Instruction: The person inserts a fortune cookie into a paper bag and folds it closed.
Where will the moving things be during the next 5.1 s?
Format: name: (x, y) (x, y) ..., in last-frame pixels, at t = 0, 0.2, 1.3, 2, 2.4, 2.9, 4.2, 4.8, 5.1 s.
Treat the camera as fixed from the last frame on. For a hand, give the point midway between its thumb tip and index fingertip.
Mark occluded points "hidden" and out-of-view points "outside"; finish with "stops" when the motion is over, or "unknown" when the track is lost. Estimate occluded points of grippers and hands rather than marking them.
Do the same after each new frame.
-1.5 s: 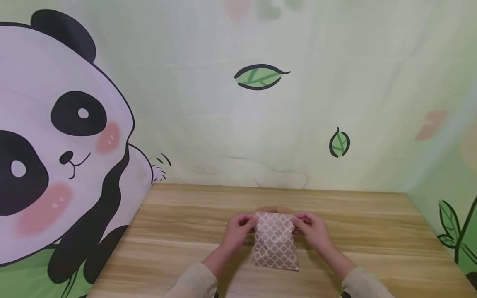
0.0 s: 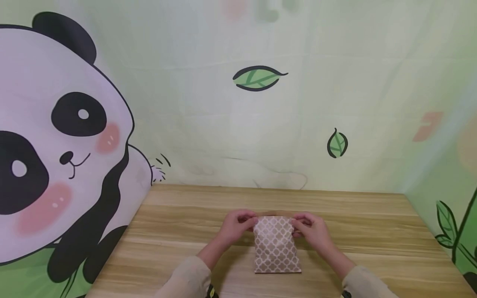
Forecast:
left hand: (254, 213) (254, 212) (256, 215) (256, 217) (256, 217) (256, 217) (257, 216) (263, 217) (263, 217)
right hand: (285, 215) (285, 214) (284, 214) (285, 214) (286, 215) (285, 212) (273, 214) stops

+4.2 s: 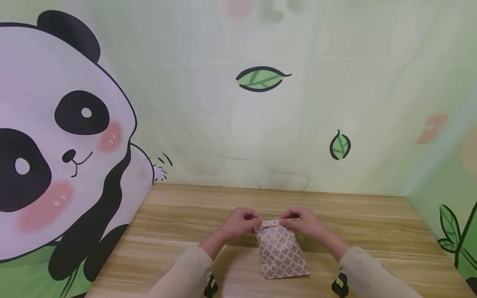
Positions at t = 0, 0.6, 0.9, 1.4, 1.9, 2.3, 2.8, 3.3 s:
brown and white patterned paper bag: (281, 249) (279, 250) (277, 250) (278, 250) (278, 250) (277, 250) (273, 255) (274, 258)
left hand: (258, 217) (264, 218) (264, 219) (264, 219) (265, 219) (263, 219) (255, 224) (254, 227)
right hand: (275, 215) (274, 216) (271, 215) (268, 218) (273, 221) (277, 220) (280, 225) (280, 230)

